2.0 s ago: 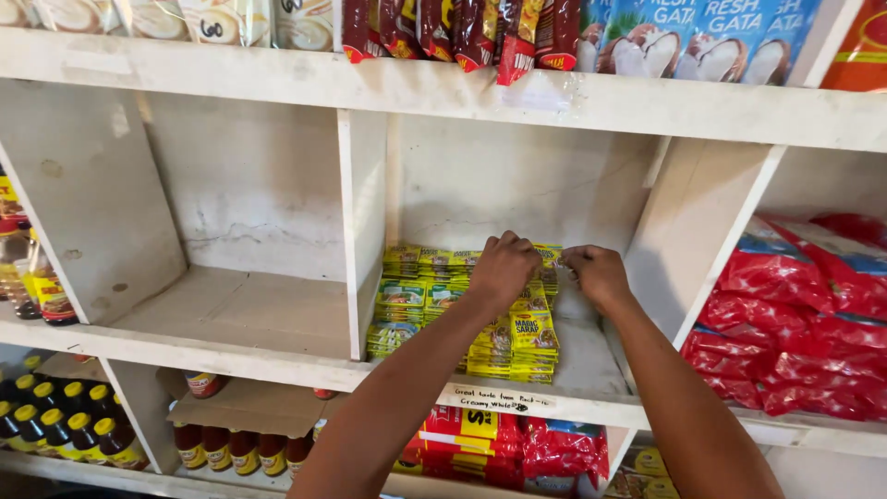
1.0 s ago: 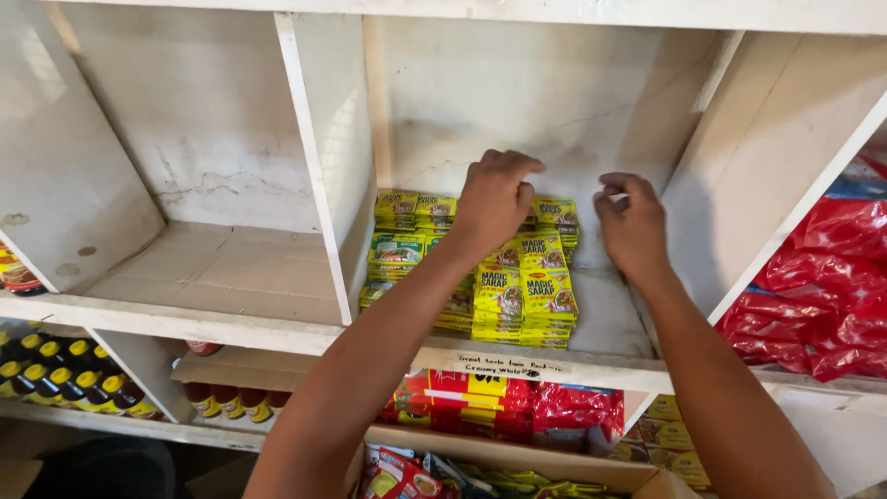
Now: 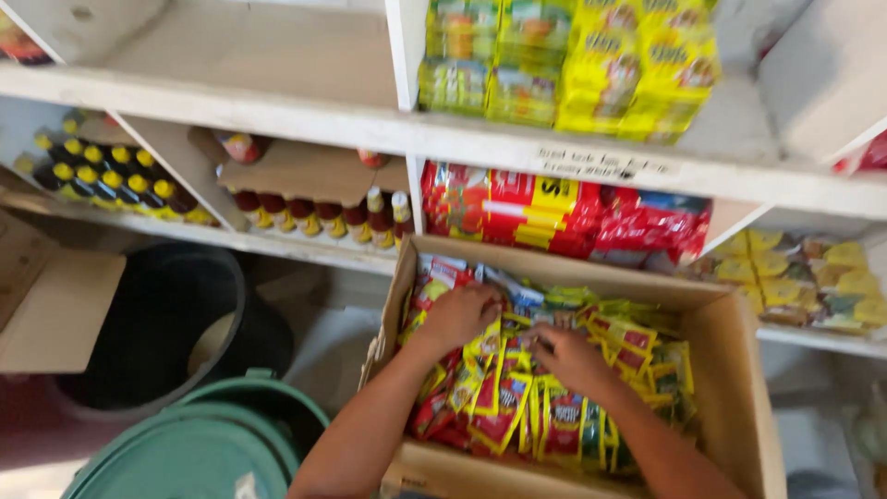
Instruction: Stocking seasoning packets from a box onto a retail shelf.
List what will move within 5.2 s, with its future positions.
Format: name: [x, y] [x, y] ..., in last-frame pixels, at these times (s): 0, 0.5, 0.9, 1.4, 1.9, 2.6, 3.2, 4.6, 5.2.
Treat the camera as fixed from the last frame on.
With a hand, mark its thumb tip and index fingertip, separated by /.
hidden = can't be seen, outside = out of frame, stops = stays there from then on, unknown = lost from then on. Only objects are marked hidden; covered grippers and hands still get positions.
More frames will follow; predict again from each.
yellow Magic Sarap packet: hidden [497, 323] [505, 332] [522, 332] [528, 332] [531, 313] [581, 273] outside outside
left hand: [497, 307]/[496, 298] [493, 340]/[496, 305] [495, 339]/[501, 313] [525, 328]/[518, 326] [530, 328]/[527, 329] [521, 316]/[515, 313] [551, 277]/[557, 269] outside outside
right hand: [525, 344]/[525, 342] [523, 350]/[523, 346] [522, 348]/[524, 335] [521, 340]/[515, 335] [538, 328]/[531, 327] [548, 317]/[546, 311] [603, 270]/[596, 258] outside outside

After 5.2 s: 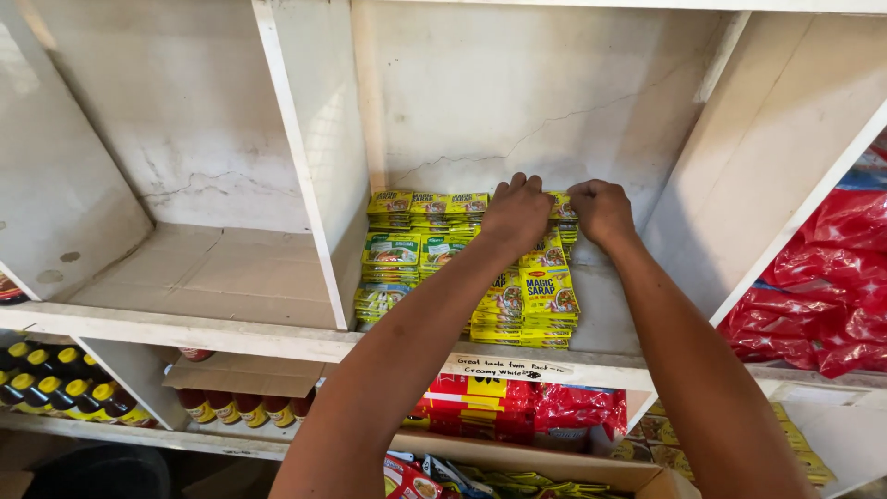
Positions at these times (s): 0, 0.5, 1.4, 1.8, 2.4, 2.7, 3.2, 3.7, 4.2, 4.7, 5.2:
yellow Magic Sarap packet: outside outside outside outside outside outside outside outside outside [491, 434] [503, 221]
left hand: [541, 222]/[541, 211] [522, 293]/[524, 280] outside outside outside outside outside outside outside [453, 443]/[465, 426] [475, 242]/[486, 224]
right hand: [573, 199]/[571, 197] [612, 316]/[603, 304] outside outside outside outside outside outside outside/[505, 498] [521, 433]/[514, 416] [537, 217]/[529, 213]

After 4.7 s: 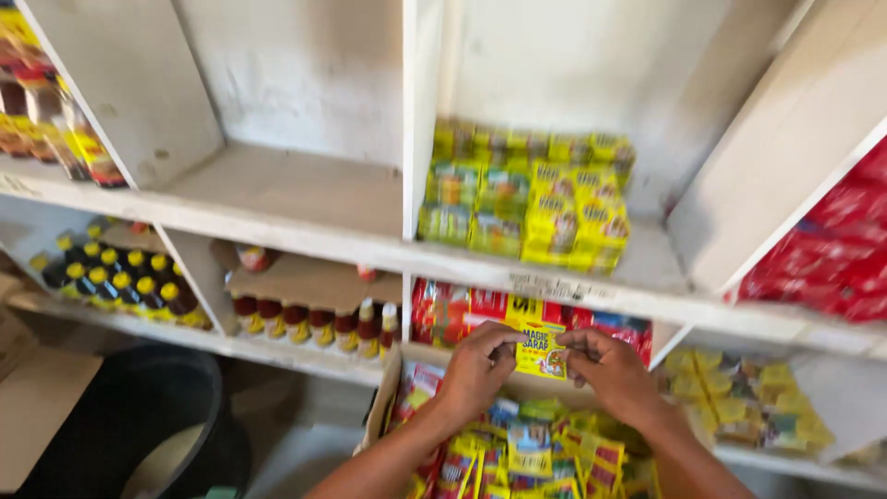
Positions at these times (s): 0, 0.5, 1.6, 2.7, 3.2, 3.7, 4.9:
yellow Magic Sarap packet: [542, 351] [579, 157] [565, 144] stops
yellow Magic Sarap packet: hidden hidden hidden hidden hidden [426, 488] [498, 427]
left hand: [510, 352]/[522, 339] [553, 173]/[566, 156] [542, 136]/[551, 138] [467, 417]/[468, 412] [447, 420]/[451, 408] [425, 475]/[434, 463] [493, 423]/[491, 435]
right hand: [565, 358]/[559, 345] [607, 161]/[599, 158] [581, 138]/[582, 137] [484, 430]/[482, 424] [481, 453]/[480, 448] [475, 460]/[474, 452] [503, 419]/[497, 422]

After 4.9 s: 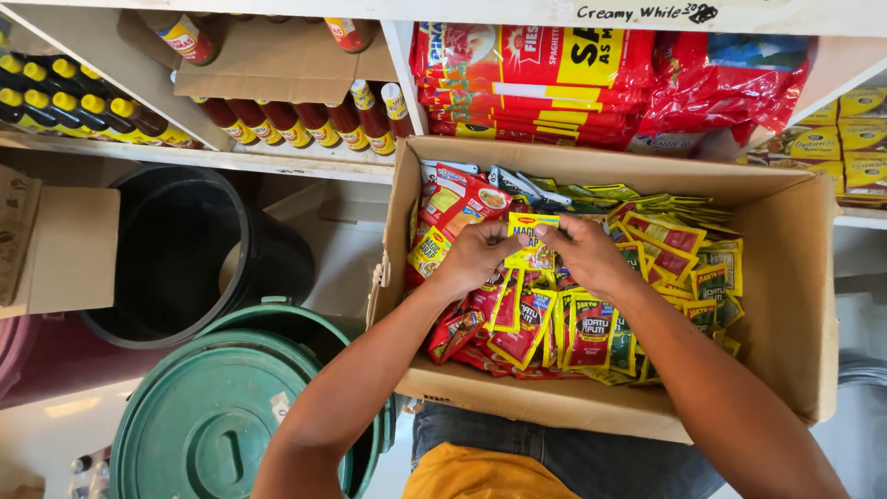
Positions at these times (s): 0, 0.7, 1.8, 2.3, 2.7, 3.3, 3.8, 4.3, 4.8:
yellow Magic Sarap packet: [532, 240] [530, 224] outside outside outside outside stops
left hand: [526, 238]/[524, 251] [509, 234]/[504, 218] outside outside outside [583, 128]/[565, 126] [523, 271]/[514, 258] [518, 274]/[514, 267] [518, 275]/[509, 269]
right hand: [539, 231]/[530, 232] [549, 229]/[550, 220] outside outside outside [592, 132]/[583, 123] [524, 269]/[517, 263] [525, 272]/[519, 273] [523, 273]/[516, 274]

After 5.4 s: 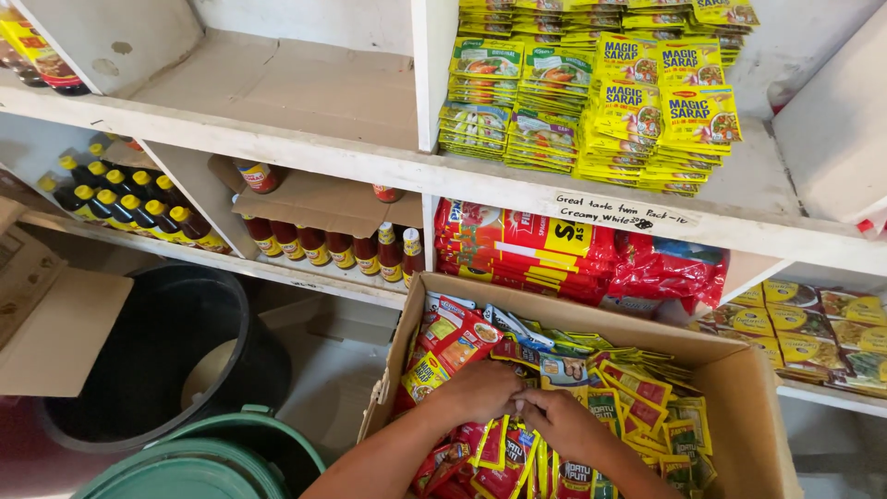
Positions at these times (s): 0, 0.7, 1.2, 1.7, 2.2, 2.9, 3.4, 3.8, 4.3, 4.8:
yellow Magic Sarap packet: [425, 377] [425, 377] [425, 377] hidden hidden [533, 374] [538, 377] [546, 376] [550, 355] [557, 345]
left hand: [514, 414]/[507, 402] [514, 413]/[507, 402] [514, 413]/[507, 400] [493, 356]/[495, 351] [459, 353]/[458, 354] [533, 345]/[518, 344] [531, 349]/[524, 357] [536, 347]/[528, 360] [530, 343]/[528, 338] [539, 349]/[542, 343]
right hand: [521, 409]/[514, 404] [522, 408]/[515, 405] [522, 407]/[514, 405] [526, 411]/[523, 402] [520, 398]/[518, 392] [541, 362]/[541, 357] [557, 352]/[551, 356] [567, 350]/[563, 364] [567, 353]/[572, 343] [577, 351]/[576, 344]

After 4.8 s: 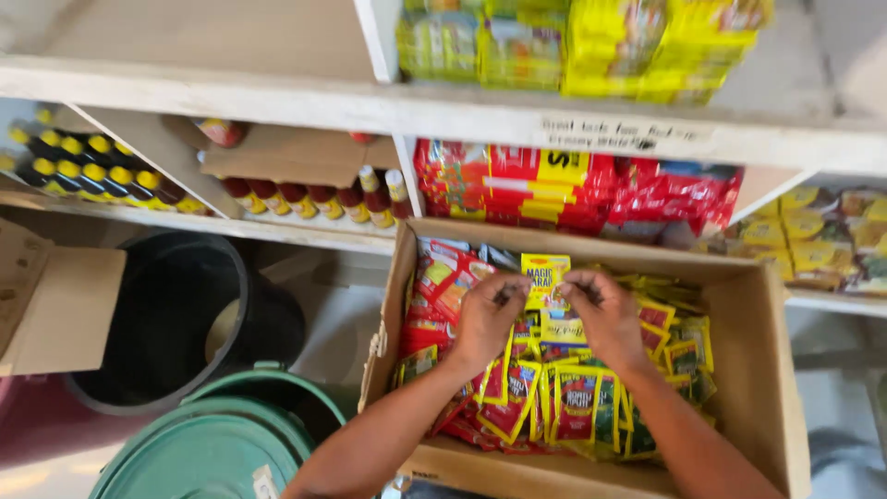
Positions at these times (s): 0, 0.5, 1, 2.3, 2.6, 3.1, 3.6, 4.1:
yellow Magic Sarap packet: [545, 283] [528, 116] outside outside hidden hidden hidden hidden
green and yellow seasoning packet: hidden hidden hidden hidden hidden hidden [490, 288] [515, 309]
left hand: [524, 291]/[528, 284] [488, 135]/[492, 114] outside [480, 253]/[478, 242] [442, 340]/[440, 339] [436, 351]/[450, 336] [488, 281]/[484, 274] [492, 285]/[505, 296]
right hand: [565, 288]/[563, 281] [570, 123]/[565, 112] outside [497, 237]/[490, 219] [458, 351]/[454, 338] [464, 382]/[463, 378] [493, 308]/[491, 296] [510, 304]/[521, 300]

